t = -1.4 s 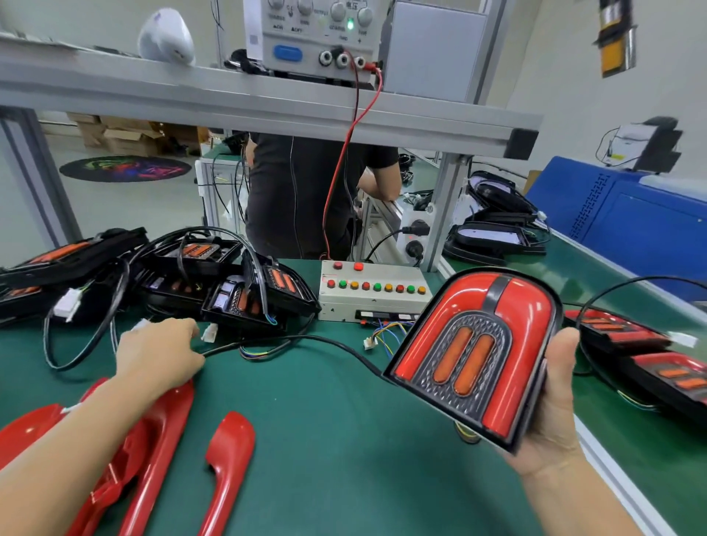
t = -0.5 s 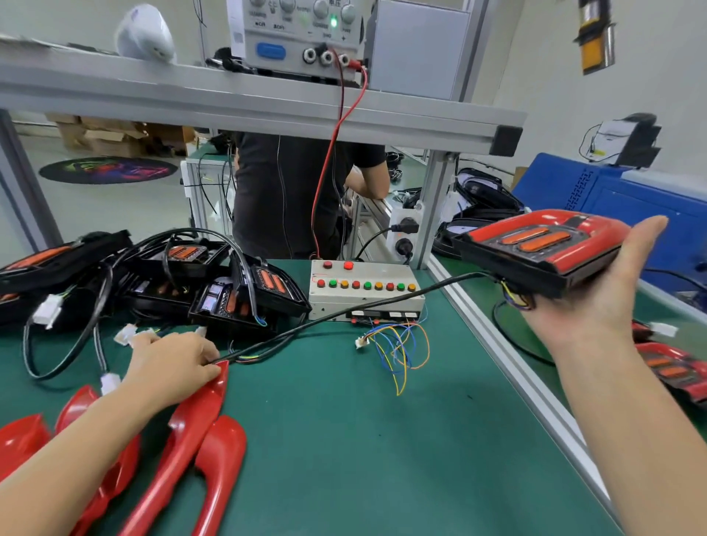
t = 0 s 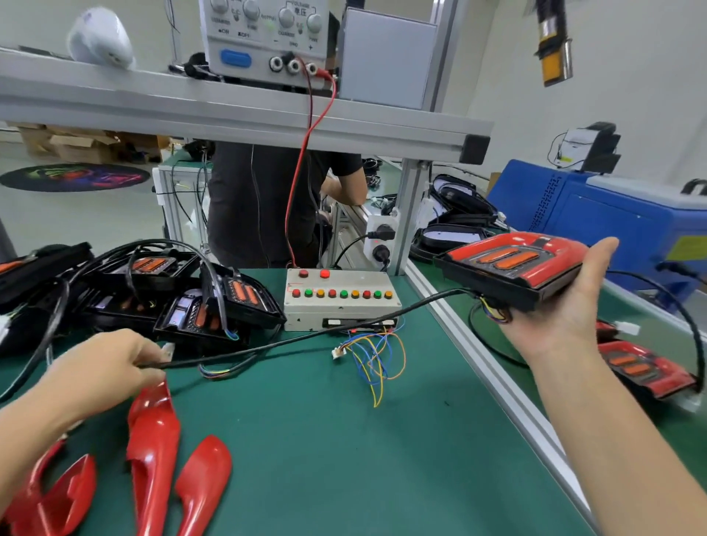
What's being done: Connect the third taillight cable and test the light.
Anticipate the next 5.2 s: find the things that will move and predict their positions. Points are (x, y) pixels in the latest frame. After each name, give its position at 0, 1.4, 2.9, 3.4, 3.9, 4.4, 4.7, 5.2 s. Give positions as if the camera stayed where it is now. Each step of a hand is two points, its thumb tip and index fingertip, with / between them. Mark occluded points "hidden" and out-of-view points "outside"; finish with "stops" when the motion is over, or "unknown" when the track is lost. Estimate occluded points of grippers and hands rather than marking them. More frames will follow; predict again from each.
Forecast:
red and black assembled taillight: (517, 267) (476, 370) (490, 371) stops
blue and yellow test leads with white plug: (373, 359) (373, 359) (345, 369) (335, 376) (335, 379) (342, 383) stops
left hand: (159, 379)/(166, 379) (363, 353)/(381, 337) (336, 338)/(351, 330) (347, 342)/(357, 341) (347, 347)/(356, 344) (344, 348)/(349, 350) (349, 342)/(359, 342) (349, 357)/(357, 359)
right hand: (608, 238)/(520, 237) (487, 344)/(504, 334) (396, 355)/(373, 334) (382, 331)/(384, 336) (376, 342)/(378, 346) (371, 342)/(378, 348) (384, 349)/(377, 345) (372, 356)/(366, 352)

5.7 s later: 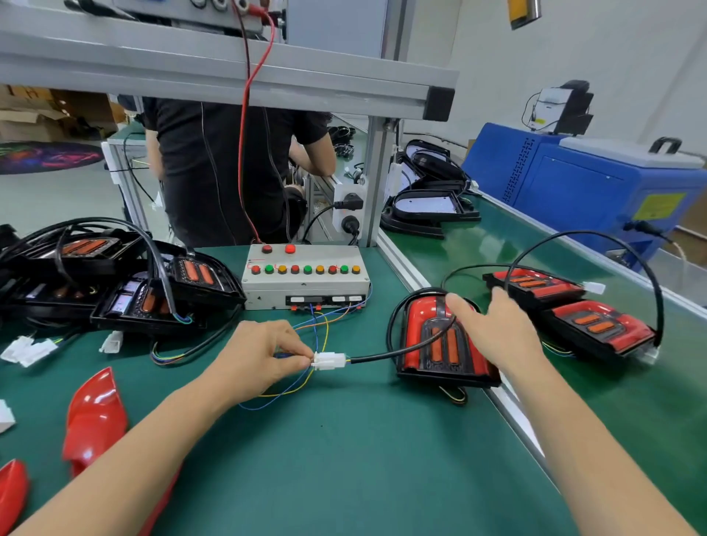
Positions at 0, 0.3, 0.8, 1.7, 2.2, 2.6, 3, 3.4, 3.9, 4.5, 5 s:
red and black assembled taillight: (444, 340) (432, 339) (419, 341) (417, 342) (417, 341) (419, 330) (413, 325) stops
blue and yellow test leads with white plug: (296, 370) (299, 371) (337, 363) stops
left hand: (310, 361)/(317, 357) (309, 358)/(318, 355) (262, 296)/(280, 278) (254, 287)/(251, 273) (251, 292)/(253, 284) (282, 296)/(283, 267) (279, 302)/(283, 267) (331, 314)/(335, 260) (362, 309)/(341, 258) (342, 313)/(343, 261) (354, 308)/(342, 260)
right hand: (448, 295)/(492, 294) (435, 323)/(442, 330) (430, 329)/(420, 324) (434, 332)/(417, 332) (439, 324)/(422, 326) (448, 309)/(422, 315) (445, 348)/(436, 337) (442, 342)/(438, 336) (437, 339)/(429, 330) (442, 340)/(429, 325) (444, 339)/(431, 326)

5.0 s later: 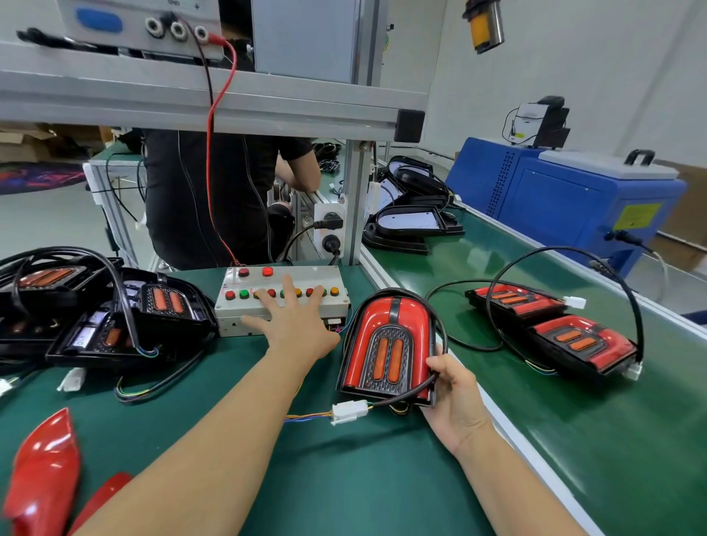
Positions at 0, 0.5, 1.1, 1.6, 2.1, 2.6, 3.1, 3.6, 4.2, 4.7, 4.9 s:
red and black assembled taillight: (389, 349) (388, 349) (389, 349) (386, 355) (384, 354) (373, 349) (373, 349) (386, 351) (396, 352) (519, 340) (583, 352)
blue and yellow test leads with white plug: (306, 417) (306, 417) (306, 417) (306, 417) (306, 417) (295, 354) (304, 361) (288, 382) stops
left hand: (332, 332)/(320, 282) (335, 328)/(325, 282) (321, 321)/(325, 281) (298, 364)/(314, 358) (346, 398)/(355, 347) (339, 410)/(345, 381) (299, 387)/(310, 389) (372, 357)/(368, 336) (370, 370)/(370, 339) (471, 367)/(476, 319) (526, 372)/(542, 328)
right hand: (422, 364)/(409, 350) (422, 365)/(409, 351) (422, 363)/(413, 354) (418, 352)/(408, 349) (414, 339)/(438, 323) (343, 389)/(339, 371) (370, 364)/(371, 358) (399, 373)/(401, 364) (410, 361)/(405, 342) (532, 366)/(543, 327) (596, 381)/(612, 343)

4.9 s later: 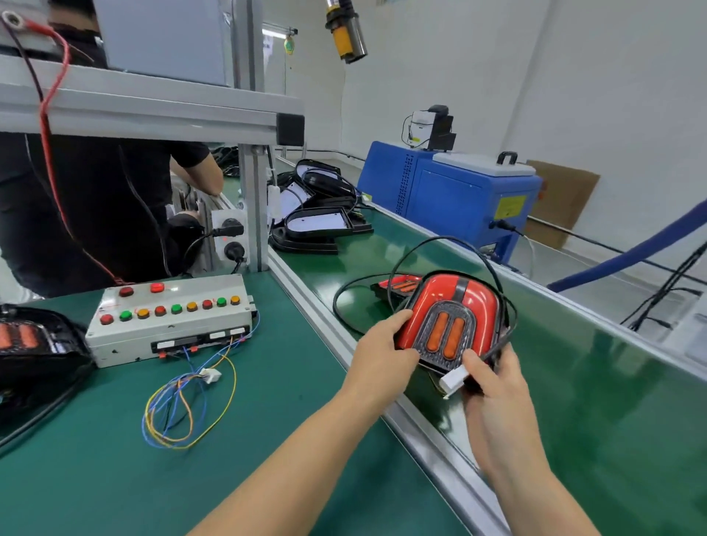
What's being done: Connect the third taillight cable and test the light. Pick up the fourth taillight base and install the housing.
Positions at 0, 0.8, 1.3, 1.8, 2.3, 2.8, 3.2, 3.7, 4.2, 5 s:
red and black assembled taillight: (451, 326) (537, 360) (536, 358) (538, 362) (538, 362) (538, 362) (538, 362) hidden hidden hidden
black taillight base with orange strips: (28, 343) (28, 343) (28, 343) (28, 343) (28, 343) (28, 343) (28, 343) (28, 343) (25, 343) (35, 327)
left hand: (411, 351)/(423, 309) (440, 387)/(449, 342) (414, 395)/(429, 360) (391, 385)/(410, 347) (351, 384)/(365, 346) (312, 386)/(324, 345) (267, 375)/(271, 325) (134, 387)/(132, 326) outside outside
right hand: (464, 349)/(475, 315) (553, 378)/(555, 371) (570, 374)/(595, 380) (454, 351)/(452, 313) (457, 352)/(433, 318) (439, 343)/(428, 312) (298, 355)/(301, 321) (147, 362)/(154, 322) (35, 369)/(42, 321) (31, 356)/(11, 345)

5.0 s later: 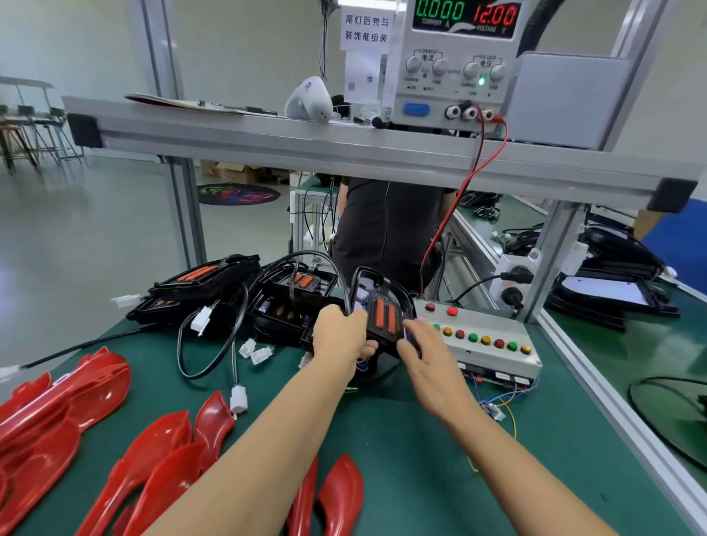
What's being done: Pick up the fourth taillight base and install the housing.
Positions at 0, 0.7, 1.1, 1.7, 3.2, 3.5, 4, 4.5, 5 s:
black taillight base with orange strips: (382, 315) (491, 378) (553, 461) (497, 445) (541, 472) (541, 472) (541, 472) (549, 465) (536, 465)
curved red housing piece: (340, 496) (340, 496) (340, 496) (340, 496) (313, 501) (347, 452) (502, 377) (563, 425) (544, 429)
left hand: (354, 315)/(358, 321) (424, 355)/(434, 351) (440, 398)/(446, 400) (421, 413)/(419, 400) (364, 471)/(363, 410) (387, 413)/(385, 385) (489, 328)/(486, 336) (470, 400)/(474, 388) (489, 371)/(488, 382)
right hand: (402, 340)/(391, 327) (518, 367)/(488, 359) (568, 442)/(537, 441) (509, 425)/(490, 425) (348, 504)/(354, 449) (336, 474)/(385, 390) (494, 410)/(505, 352) (567, 443)/(563, 444) (537, 446)/(533, 399)

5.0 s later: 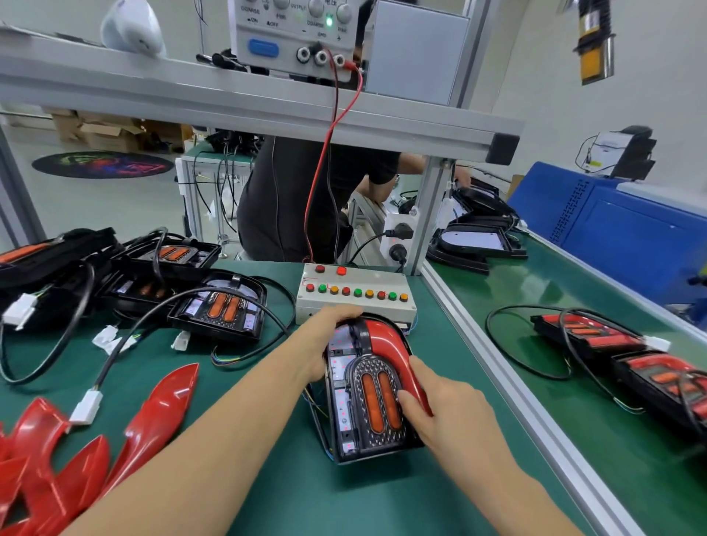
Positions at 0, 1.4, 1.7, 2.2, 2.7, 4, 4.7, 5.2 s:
black taillight base with orange strips: (373, 392) (361, 404) (352, 406) (336, 401) hidden hidden (323, 388) (323, 388)
curved red housing piece: (399, 361) (386, 372) (379, 375) (370, 369) hidden hidden hidden (316, 373)
left hand: (365, 320)/(364, 330) (362, 333)/(358, 335) (357, 334)/(354, 339) (307, 319)/(314, 308) unknown
right hand: (398, 378)/(398, 338) (380, 411)/(373, 402) (374, 413)/(368, 400) (364, 387)/(351, 392) unknown

